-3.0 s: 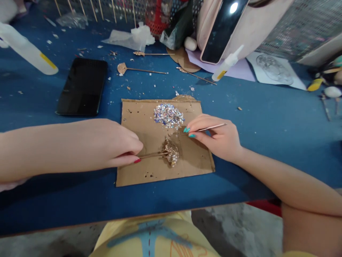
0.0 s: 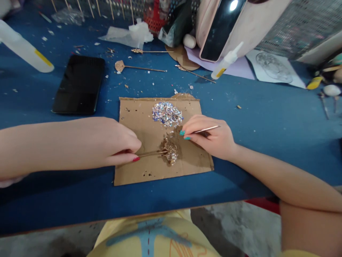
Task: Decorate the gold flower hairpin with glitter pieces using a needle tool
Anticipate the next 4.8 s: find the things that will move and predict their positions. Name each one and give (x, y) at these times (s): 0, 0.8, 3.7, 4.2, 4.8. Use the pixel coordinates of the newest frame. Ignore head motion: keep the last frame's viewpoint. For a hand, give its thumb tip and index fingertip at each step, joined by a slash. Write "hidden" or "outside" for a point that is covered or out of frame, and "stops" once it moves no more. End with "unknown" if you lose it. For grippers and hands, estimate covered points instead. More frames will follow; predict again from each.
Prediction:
thin metal needle tool: (197, 131) (198, 132) (199, 151) stops
left hand: (136, 155)/(119, 160) (134, 156)/(116, 159) (123, 138)/(123, 146) (130, 142)/(125, 144) (131, 142)/(131, 146)
right hand: (183, 134)/(183, 139) (184, 134)/(184, 139) (182, 158)/(182, 162) stops

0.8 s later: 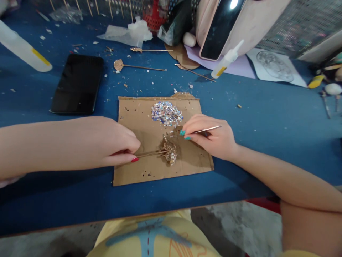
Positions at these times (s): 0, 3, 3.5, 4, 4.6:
thin metal needle tool: (198, 131) (199, 151) stops
left hand: (134, 156)/(115, 159) (122, 138)/(122, 146) (129, 142)/(124, 144) (130, 142)/(131, 146) (130, 140)/(131, 146)
right hand: (184, 134)/(183, 139) (181, 158)/(182, 162) stops

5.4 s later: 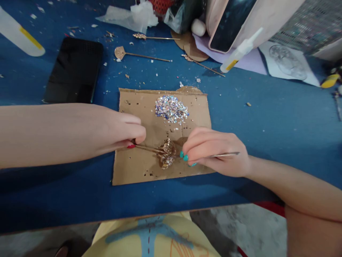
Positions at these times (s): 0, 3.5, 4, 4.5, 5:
thin metal needle tool: (207, 156) (210, 131) (209, 132) (210, 125) (209, 117)
right hand: (192, 161)/(187, 166) (194, 137)/(193, 139) (194, 138)/(193, 139) (194, 127)/(193, 129) (195, 118)/(191, 120)

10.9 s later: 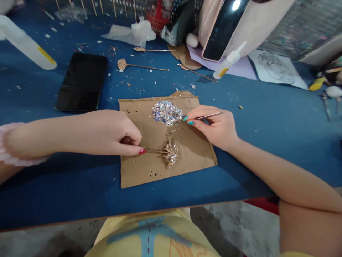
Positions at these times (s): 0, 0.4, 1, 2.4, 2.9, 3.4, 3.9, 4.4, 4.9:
right hand: (187, 120)/(185, 123) (187, 119)/(185, 122) (187, 118)/(185, 121) (186, 121)/(183, 124) (184, 118)/(181, 120) (187, 115)/(185, 115) (185, 119)/(182, 121) stops

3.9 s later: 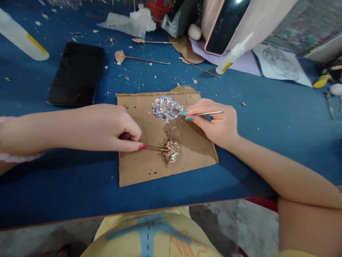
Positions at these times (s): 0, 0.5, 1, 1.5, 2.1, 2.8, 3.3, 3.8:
right hand: (186, 115)/(183, 118) (187, 115)/(182, 119) (187, 114)/(184, 118) (188, 112)/(186, 116) (187, 113)/(182, 114) (184, 119)/(179, 124) (182, 116)/(177, 121) (185, 116)/(180, 122)

